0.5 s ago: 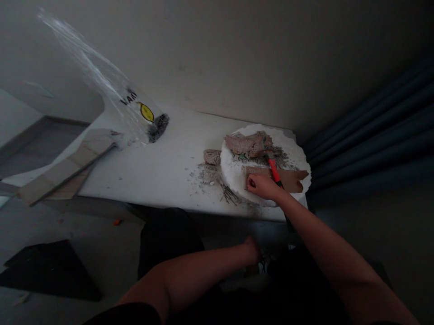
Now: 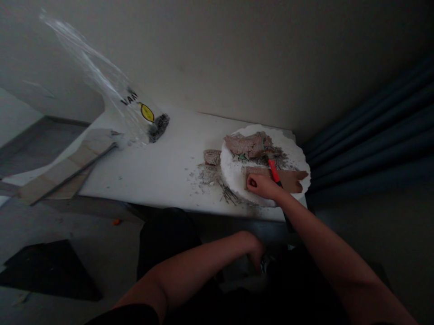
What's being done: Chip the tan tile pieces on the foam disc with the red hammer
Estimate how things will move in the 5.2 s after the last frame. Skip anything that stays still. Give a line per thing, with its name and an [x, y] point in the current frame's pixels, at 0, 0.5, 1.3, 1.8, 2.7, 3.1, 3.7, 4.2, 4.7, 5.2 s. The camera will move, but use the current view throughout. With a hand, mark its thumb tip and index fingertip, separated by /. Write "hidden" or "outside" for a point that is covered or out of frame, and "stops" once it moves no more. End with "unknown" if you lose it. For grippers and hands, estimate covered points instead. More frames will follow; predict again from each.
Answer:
left hand: [255, 275]/[255, 265] [244, 188]/[245, 183] stops

